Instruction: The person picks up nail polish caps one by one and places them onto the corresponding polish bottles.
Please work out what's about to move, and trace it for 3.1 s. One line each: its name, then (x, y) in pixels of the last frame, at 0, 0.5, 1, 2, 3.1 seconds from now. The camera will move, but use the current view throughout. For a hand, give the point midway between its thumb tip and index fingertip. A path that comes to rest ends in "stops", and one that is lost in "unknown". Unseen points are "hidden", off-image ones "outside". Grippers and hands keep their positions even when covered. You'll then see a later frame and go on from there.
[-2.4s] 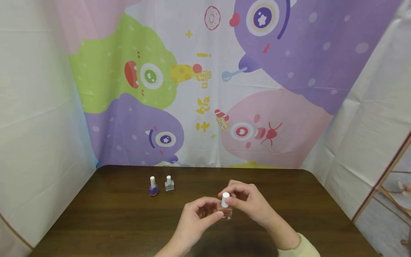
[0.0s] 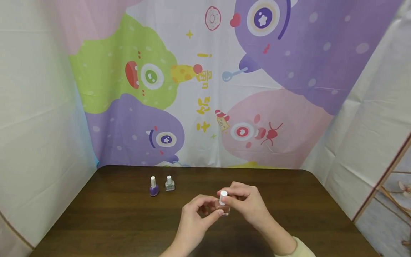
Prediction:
pink nail polish bottle: (223, 208) (222, 207) (219, 203) (178, 189) (169, 198)
white nail polish brush cap: (223, 197) (222, 196) (218, 193) (177, 184) (168, 192)
left hand: (219, 202) (219, 201) (214, 198) (177, 187) (167, 194)
right hand: (218, 193) (217, 192) (217, 188) (237, 178) (237, 186)

